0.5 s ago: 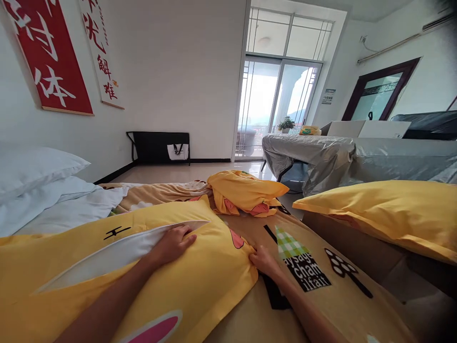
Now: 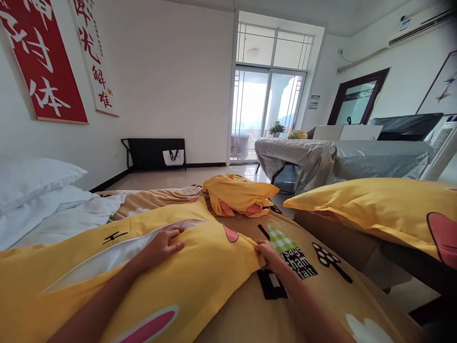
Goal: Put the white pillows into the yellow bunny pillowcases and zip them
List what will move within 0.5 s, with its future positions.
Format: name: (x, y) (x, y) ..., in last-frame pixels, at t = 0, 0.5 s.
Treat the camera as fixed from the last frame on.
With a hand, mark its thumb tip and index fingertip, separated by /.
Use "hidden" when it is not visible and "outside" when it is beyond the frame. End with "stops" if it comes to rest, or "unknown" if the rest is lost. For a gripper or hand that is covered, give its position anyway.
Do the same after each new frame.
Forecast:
left hand: (186, 242)/(184, 245) (183, 248)/(177, 256)
right hand: (250, 246)/(253, 251) (243, 253)/(249, 260)

